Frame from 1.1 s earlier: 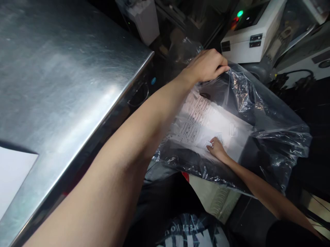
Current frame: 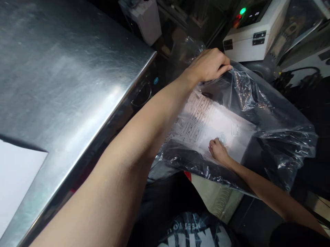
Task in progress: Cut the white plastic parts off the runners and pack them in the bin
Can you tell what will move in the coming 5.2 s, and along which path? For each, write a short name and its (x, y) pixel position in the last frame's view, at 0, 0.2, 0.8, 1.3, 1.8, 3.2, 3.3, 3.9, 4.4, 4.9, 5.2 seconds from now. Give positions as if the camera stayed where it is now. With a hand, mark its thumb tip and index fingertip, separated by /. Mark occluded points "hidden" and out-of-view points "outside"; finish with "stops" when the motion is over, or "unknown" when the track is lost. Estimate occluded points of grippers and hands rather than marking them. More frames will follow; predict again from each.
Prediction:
small white plastic frame: (218, 141) (218, 141) (224, 137) (226, 133) (221, 129) (228, 131) (228, 131) (218, 140) (212, 139) (222, 139) (223, 140)
right hand: (210, 147)/(210, 146) (210, 148)/(209, 148) (215, 141)/(217, 136) (221, 136)/(227, 130) (220, 126)/(222, 124) (214, 134)/(220, 124) (217, 137)/(225, 127) (218, 138)/(219, 137) (213, 142)/(210, 145) (216, 144)/(216, 137) (223, 142)/(218, 140)

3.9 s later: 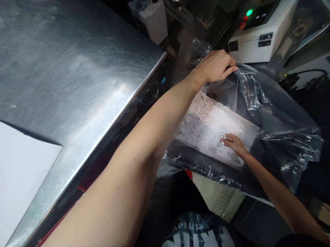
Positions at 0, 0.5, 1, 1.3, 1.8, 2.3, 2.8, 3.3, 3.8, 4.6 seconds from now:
right hand: (221, 139)/(222, 138) (216, 143)/(213, 146) (219, 145)/(219, 138) (226, 144)/(221, 141) (213, 142)/(215, 138) (235, 133)/(242, 129) (229, 126)/(235, 127) (228, 119)/(233, 121) unknown

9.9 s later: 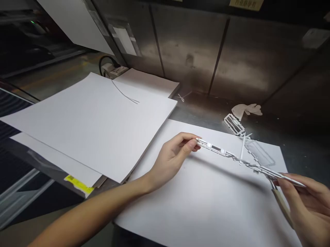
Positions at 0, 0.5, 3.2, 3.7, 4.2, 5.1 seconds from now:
white runner with two frames: (241, 161) (239, 161) (242, 155) (232, 160) (231, 163) (230, 161)
left hand: (196, 139)/(200, 140) (194, 137)/(195, 135) (190, 142)/(196, 125) (192, 136)/(184, 149) (191, 134)/(184, 149) (194, 134)/(180, 149)

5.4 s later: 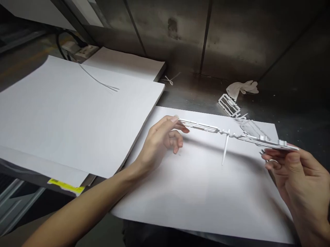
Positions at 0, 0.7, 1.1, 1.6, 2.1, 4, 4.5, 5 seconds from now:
white runner with two frames: (228, 134) (219, 136) (220, 138) (226, 134) (217, 138) (169, 134) stops
white runner with two frames: (240, 119) (240, 119) (240, 119) (240, 119) (240, 119) (242, 139) (231, 138) (227, 132)
left hand: (180, 116)/(182, 125) (183, 121)/(180, 110) (184, 121)/(178, 111) (180, 119)/(180, 116) (184, 135)/(192, 134) (174, 124)/(181, 106) (179, 122)/(180, 105) (179, 121)/(179, 108)
right hand: (285, 151)/(279, 146) (278, 169)/(302, 153) (278, 172)/(302, 161) unknown

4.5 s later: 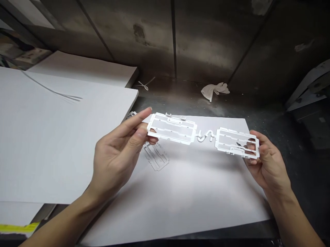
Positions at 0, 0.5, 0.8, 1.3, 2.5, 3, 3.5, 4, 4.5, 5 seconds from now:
white runner with two frames: (206, 136) (202, 131) (202, 131) (206, 132) (199, 144) (202, 145) (207, 148) (211, 152) (203, 135) (207, 131)
beige-handled cutters: (246, 151) (246, 151) (246, 151) (246, 151) (246, 151) (246, 151) (246, 151) (246, 151) (246, 151) (229, 165)
left hand: (148, 128)/(148, 110) (149, 126)/(148, 113) (151, 128)/(151, 115) (155, 133)/(147, 112) (161, 137)/(156, 111) (161, 139)/(154, 125) (162, 158)/(158, 146) (155, 155)/(165, 143) (177, 146)/(178, 145) (176, 146)/(176, 144)
right hand: (257, 144)/(248, 134) (252, 142)/(249, 132) (250, 143)/(247, 139) (244, 146)/(254, 129) unknown

